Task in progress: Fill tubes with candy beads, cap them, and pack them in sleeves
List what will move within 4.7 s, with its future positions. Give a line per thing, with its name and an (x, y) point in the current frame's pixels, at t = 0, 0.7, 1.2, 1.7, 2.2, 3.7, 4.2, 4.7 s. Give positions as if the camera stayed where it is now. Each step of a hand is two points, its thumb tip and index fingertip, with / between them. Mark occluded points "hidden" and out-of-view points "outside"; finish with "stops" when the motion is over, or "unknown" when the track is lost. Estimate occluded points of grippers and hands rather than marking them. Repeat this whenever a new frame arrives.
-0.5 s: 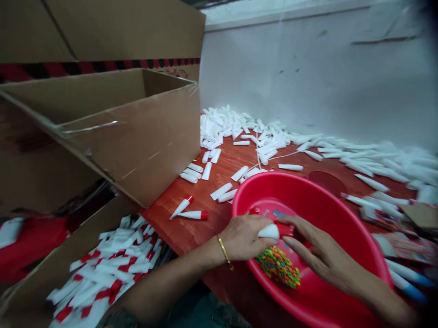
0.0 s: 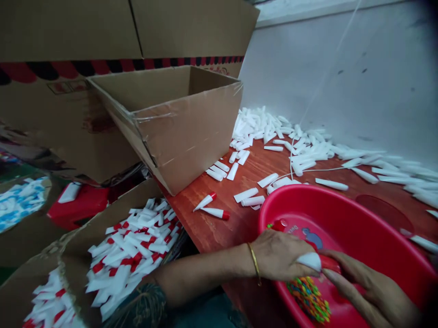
white plastic tube: (308, 261) (229, 226) (219, 226) stops
red tube cap: (329, 264) (238, 224) (233, 230) stops
white plastic tube: (218, 171) (218, 171) (218, 171) (222, 171) (257, 182) (305, 256) (313, 258) (312, 260)
red tube cap: hidden hidden hidden (301, 253) (322, 250) (324, 259) (328, 264) (326, 267)
white plastic tube: (214, 175) (214, 175) (214, 175) (212, 183) (201, 184) stops
left hand: (322, 279)/(313, 258) (236, 232)/(237, 222) (224, 189)/(226, 185) (226, 173)/(227, 170) (264, 190)/(259, 186) (310, 269)/(304, 255) (306, 263)/(305, 253) (306, 258)/(302, 248)
right hand: (325, 269)/(315, 258) (284, 226)/(273, 227) (280, 247)/(271, 247) (296, 260)/(288, 246) (321, 262)/(315, 246) unknown

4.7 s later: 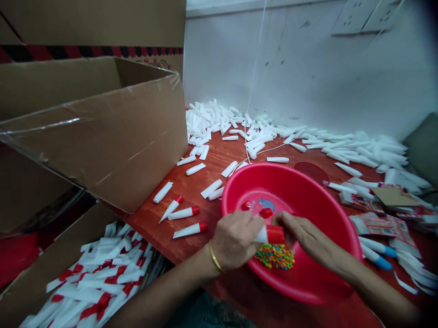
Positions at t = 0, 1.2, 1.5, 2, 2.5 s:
white plastic tube: (260, 235) (191, 219) stops
red tube cap: (275, 234) (203, 220) stops
white plastic tube: (211, 189) (216, 185) (212, 179) (232, 214) (257, 228)
red tube cap: hidden (257, 230) (261, 228) (258, 230) (275, 225)
left hand: (260, 233)/(256, 225) (220, 187)/(215, 184) (216, 183)/(213, 177) (239, 220)/(241, 206) (261, 237)/(263, 222)
right hand: (277, 216)/(277, 231) (257, 241)/(251, 231) (266, 231)/(259, 231) (260, 241)/(254, 233) (276, 232)/(266, 222)

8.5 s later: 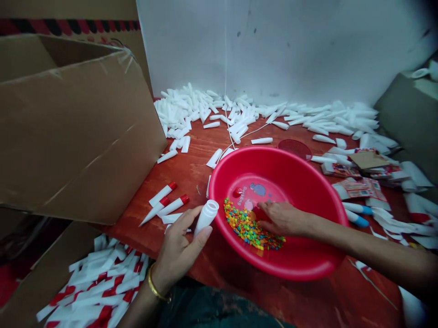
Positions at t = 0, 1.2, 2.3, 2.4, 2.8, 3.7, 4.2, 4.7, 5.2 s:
white plastic tube: (206, 217) (243, 224) (242, 224) (242, 224) (247, 224) (238, 218) (157, 178) hidden hidden
red tube cap: (257, 212) (266, 216) (264, 218) (265, 220) (264, 223) (249, 216) hidden hidden hidden
left hand: (208, 228)/(209, 206) (244, 230)/(247, 210) (247, 228)/(248, 226) (248, 228)/(250, 221) (257, 230)/(254, 212) (246, 222)/(246, 202) (163, 183)/(161, 180) (172, 161)/(170, 153) (175, 163)/(172, 160)
right hand: (261, 222)/(260, 212) (263, 219)/(260, 209) (270, 219)/(258, 207) (270, 220)/(258, 208) (264, 201)/(273, 228) (252, 197)/(269, 225) (242, 194)/(241, 187) (251, 205)/(247, 205) (246, 228)/(241, 230)

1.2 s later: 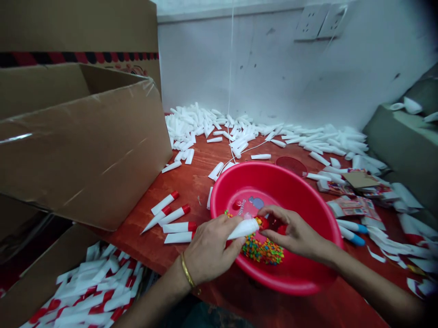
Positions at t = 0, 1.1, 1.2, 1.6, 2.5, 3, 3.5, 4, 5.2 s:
white plastic tube: (243, 229) (242, 229) (242, 229) (248, 230) (242, 224) (165, 187) hidden hidden (155, 192)
red tube cap: (263, 222) (260, 223) (261, 225) (263, 227) (254, 219) hidden hidden hidden (168, 187)
white plastic tube: (171, 167) (171, 167) (171, 167) (171, 167) (171, 167) (171, 167) (174, 163) (178, 170) (245, 225)
red tube cap: hidden hidden hidden hidden hidden hidden (243, 217) hidden (260, 222)
left hand: (243, 238)/(247, 219) (246, 236)/(247, 235) (247, 236)/(248, 230) (255, 239)/(253, 222) (245, 231)/(246, 212) (167, 191)/(166, 188) (177, 171)/(175, 164) (179, 173)/(177, 170) (246, 234)/(248, 220)
right hand: (261, 230)/(258, 220) (268, 230)/(256, 217) (268, 231)/(256, 218) (262, 212)/(271, 239) (251, 207)/(267, 234) (241, 206)/(241, 199) (250, 217)/(246, 217) (245, 240)/(240, 241) (262, 230)/(255, 217)

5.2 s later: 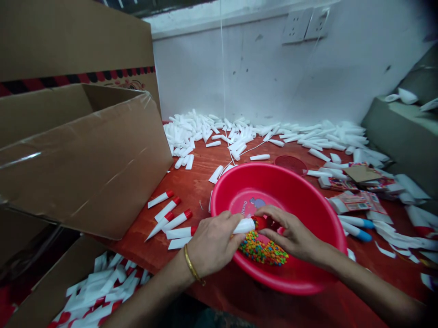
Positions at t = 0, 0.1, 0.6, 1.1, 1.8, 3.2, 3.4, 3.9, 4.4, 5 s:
white plastic tube: (243, 226) (245, 226) (253, 225) (250, 216) (241, 215) (242, 221) (215, 202) (152, 204) (145, 220) (145, 220)
red tube cap: (259, 222) (260, 224) (264, 225) (261, 214) (254, 211) (253, 218) (227, 197) (156, 197) (148, 205) (148, 205)
left hand: (245, 235)/(247, 222) (246, 235)/(248, 223) (252, 233)/(255, 219) (255, 225)/(255, 207) (249, 223)/(249, 206) (248, 224)/(247, 212) (224, 207)/(222, 193) (156, 205)/(153, 203) (201, 209)/(200, 214) (219, 221)/(214, 235)
right hand: (262, 230)/(254, 217) (261, 231)/(252, 218) (257, 213)/(267, 233) (259, 205)/(257, 222) (254, 211)/(253, 213) (248, 212)/(258, 231) (253, 207)/(258, 218) (290, 231)/(282, 227) (278, 229)/(272, 226) (257, 250)/(253, 248)

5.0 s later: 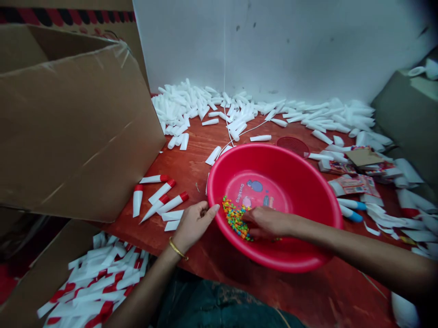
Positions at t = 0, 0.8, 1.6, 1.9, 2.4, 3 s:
white plastic tube: (214, 155) (215, 149) (263, 210) (270, 220) (265, 224) (256, 209)
red tube cap: (270, 207) (269, 216) (284, 211) (283, 215) (280, 219) (270, 200)
left hand: (217, 205)/(211, 218) (218, 154)/(212, 151) (258, 216)/(262, 198) (261, 224)/(267, 207) (267, 231)/(270, 212) (264, 215)/(262, 198)
right hand: (254, 231)/(251, 229) (272, 225)/(267, 216) (280, 218)/(277, 204) (282, 223)/(276, 207) (284, 228)/(271, 211) (278, 212)/(272, 204)

